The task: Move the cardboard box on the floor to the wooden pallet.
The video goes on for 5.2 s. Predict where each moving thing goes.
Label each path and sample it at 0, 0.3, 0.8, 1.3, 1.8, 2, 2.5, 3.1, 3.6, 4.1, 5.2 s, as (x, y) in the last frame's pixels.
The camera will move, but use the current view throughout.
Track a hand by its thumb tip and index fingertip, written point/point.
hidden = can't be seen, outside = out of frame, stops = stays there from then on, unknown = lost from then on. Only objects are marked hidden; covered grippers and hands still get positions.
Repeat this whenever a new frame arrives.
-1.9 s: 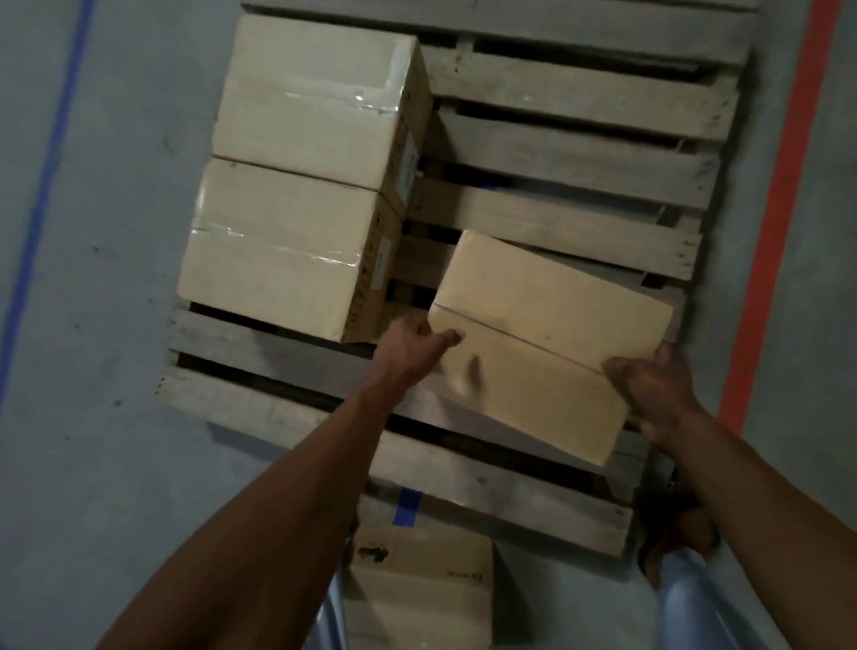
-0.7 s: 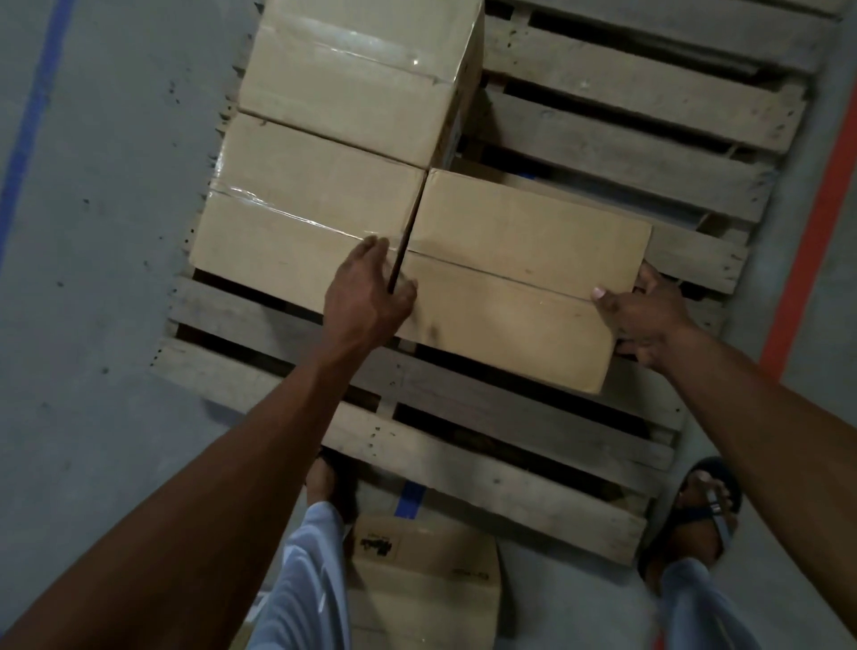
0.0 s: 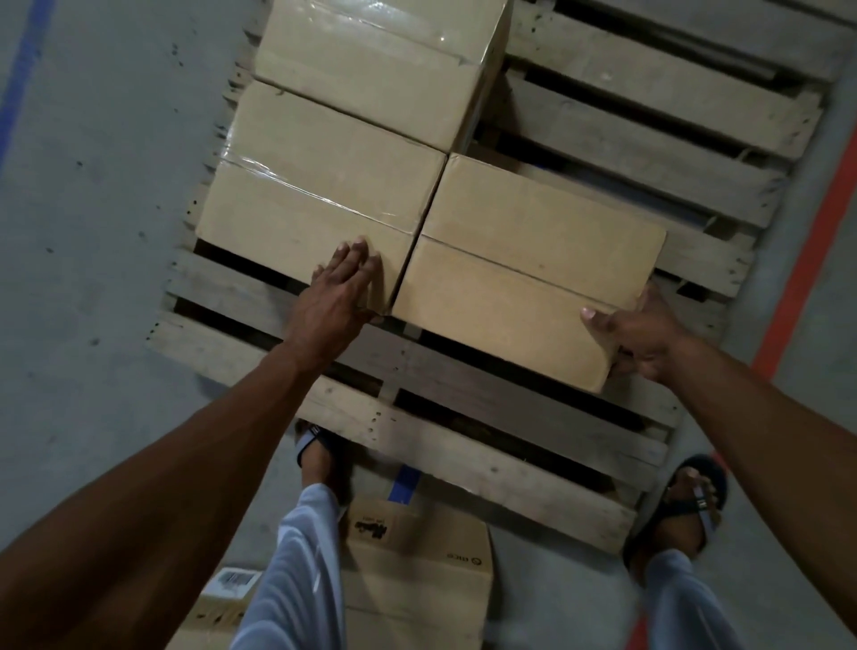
left hand: (376, 313)/(373, 249) (383, 317)/(375, 245) (385, 321)/(376, 245) (387, 319)/(383, 245) (385, 320)/(385, 247) (390, 328)/(387, 247) (390, 317)/(387, 248) (410, 332)/(400, 252) (423, 358)/(420, 300) unknown
right hand: (580, 313)/(615, 290) (586, 319)/(616, 287) (585, 303)/(658, 253) (485, 212)/(510, 177) (485, 216)/(508, 179) (486, 217)/(511, 182) (495, 195)/(497, 173) (474, 237)/(488, 182) (585, 368)/(577, 309) outside outside

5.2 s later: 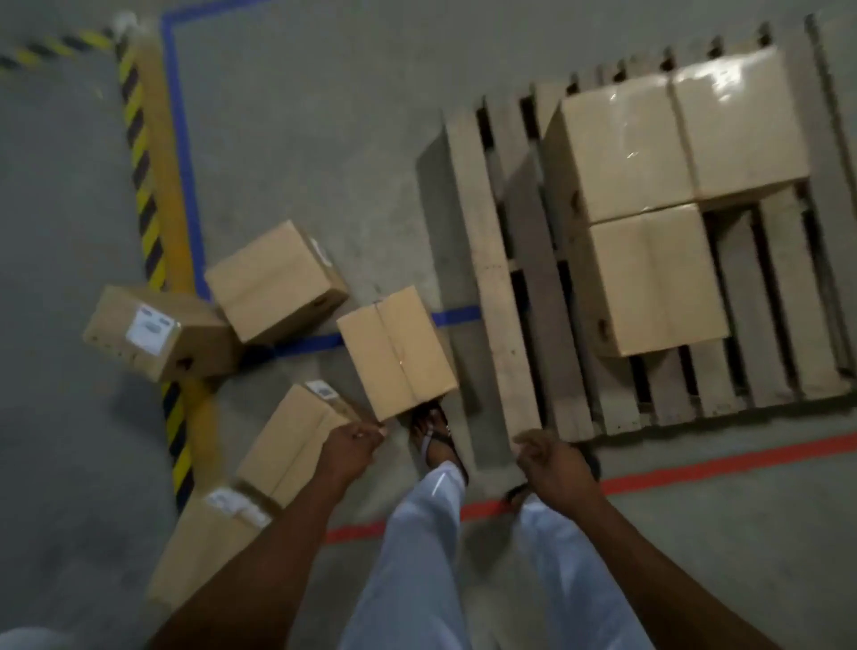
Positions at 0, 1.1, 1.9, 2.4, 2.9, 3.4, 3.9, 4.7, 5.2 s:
PICO cardboard box with barcode labels: (398, 352) (422, 368) (380, 388) (413, 421) (501, 385) (552, 431) (520, 424) (640, 509) (804, 589)
left hand: (383, 441)/(388, 443) (375, 353)/(370, 353) (311, 370)/(314, 374) (320, 381)/(349, 397) (441, 378)/(427, 369) (504, 400)/(497, 409) (456, 394)/(444, 416) (597, 464)/(529, 453) (828, 621)/(711, 582)
right hand: (524, 464)/(516, 467) (467, 362)/(459, 347) (422, 345)/(428, 351) (485, 364)/(473, 379) (581, 394)/(574, 384) (641, 470)/(642, 448) (598, 421)/(618, 413) outside/(837, 540) outside

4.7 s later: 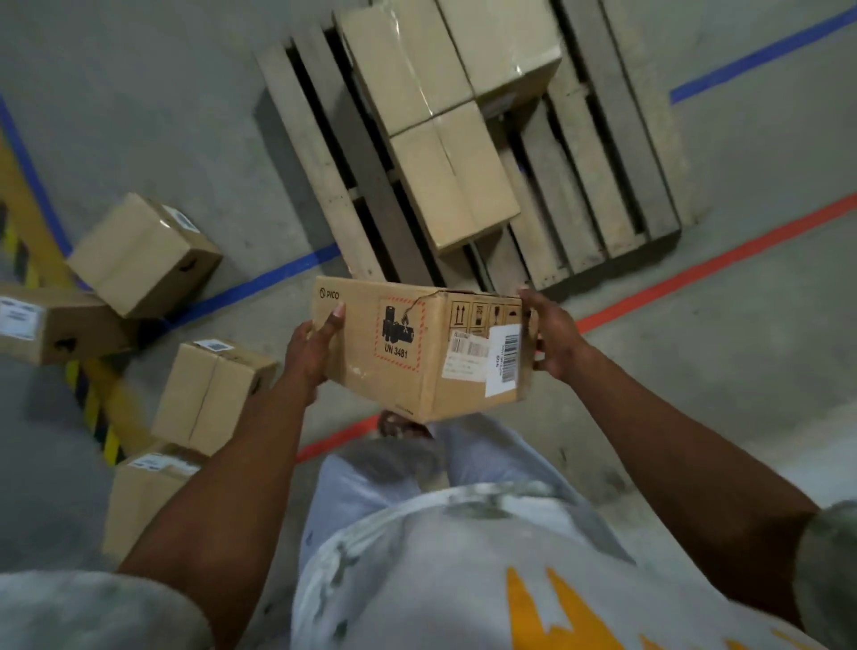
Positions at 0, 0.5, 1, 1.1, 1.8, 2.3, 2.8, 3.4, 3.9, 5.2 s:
PICO cardboard box with barcode labels: (422, 346) (515, 368) (700, 310) (721, 273) (596, 151) (560, 141) (536, 148) stops
left hand: (337, 304)/(324, 322) (428, 344)/(413, 361) (699, 283)/(651, 291) (732, 238)/(694, 257) (605, 183)/(572, 186) (564, 193)/(527, 169) (541, 181)/(502, 159) (525, 217)/(497, 164) (525, 216)/(503, 162) (460, 183)/(413, 198)
right hand: (519, 292)/(504, 315) (653, 345)/(613, 359) outside/(816, 297) outside/(832, 249) (671, 178)/(670, 138) (621, 178)/(624, 141) (593, 174)/(595, 141) (550, 156)/(562, 100) (557, 154)/(574, 94) (550, 146)/(569, 95)

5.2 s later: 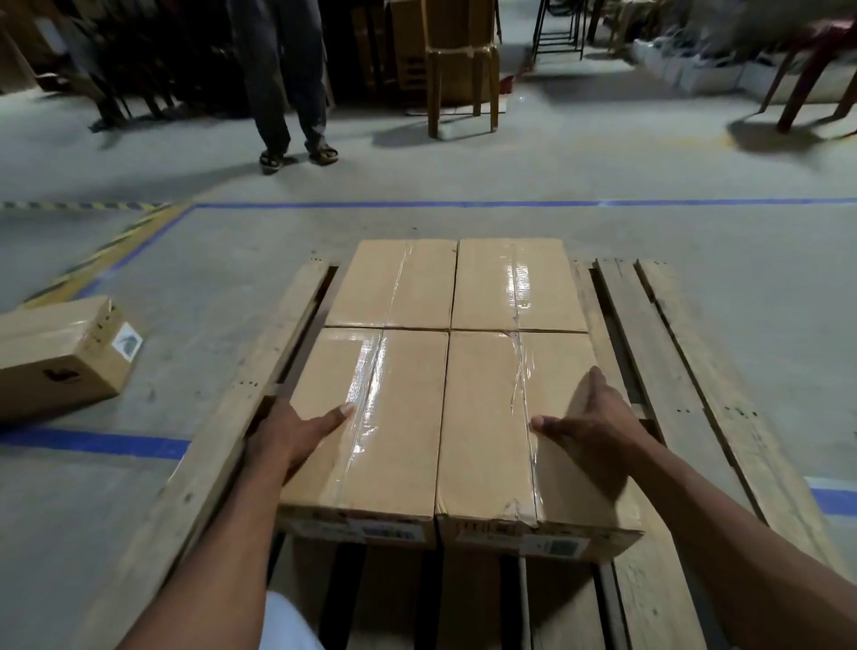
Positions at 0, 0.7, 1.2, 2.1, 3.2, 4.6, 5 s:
plain brown cardboard box: (367, 429) (370, 428) (372, 425) (373, 411) stops
PICO cardboard box with barcode labels: (530, 436) (535, 439) (533, 435) (531, 417) stops
left hand: (355, 406)/(289, 400) (349, 401)/(299, 403) (351, 394)/(287, 398) (380, 326)/(345, 328) (435, 345)/(427, 313) (219, 491)/(251, 488) unknown
right hand: (531, 425)/(587, 371) (539, 430)/(590, 370) (537, 426)/(585, 369) (545, 340)/(574, 318) (527, 343)/(555, 315) unknown

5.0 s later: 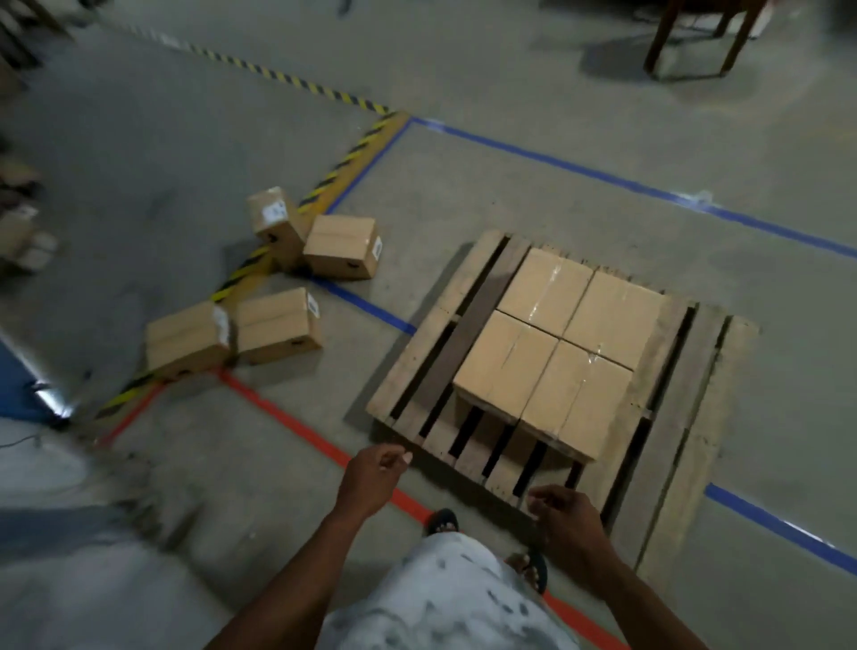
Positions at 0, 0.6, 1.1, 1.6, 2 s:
left hand: (408, 462)/(406, 457) (267, 419)/(266, 428) (177, 340)/(176, 341) (182, 240)/(182, 241) (240, 180)/(243, 179)
right hand: (531, 505)/(526, 504) (365, 398)/(364, 398) (239, 276)/(234, 273) (257, 182)/(251, 180) (290, 126)/(292, 129)

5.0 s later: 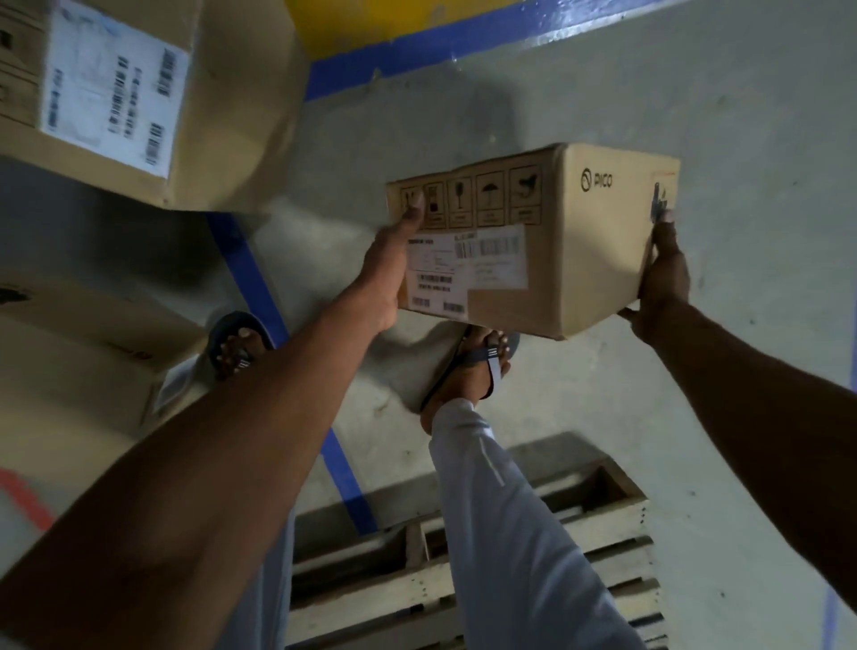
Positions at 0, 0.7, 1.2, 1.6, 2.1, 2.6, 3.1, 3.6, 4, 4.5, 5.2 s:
PICO cardboard box with white shipping labels: (536, 239) hidden hidden hidden outside outside outside outside outside outside outside

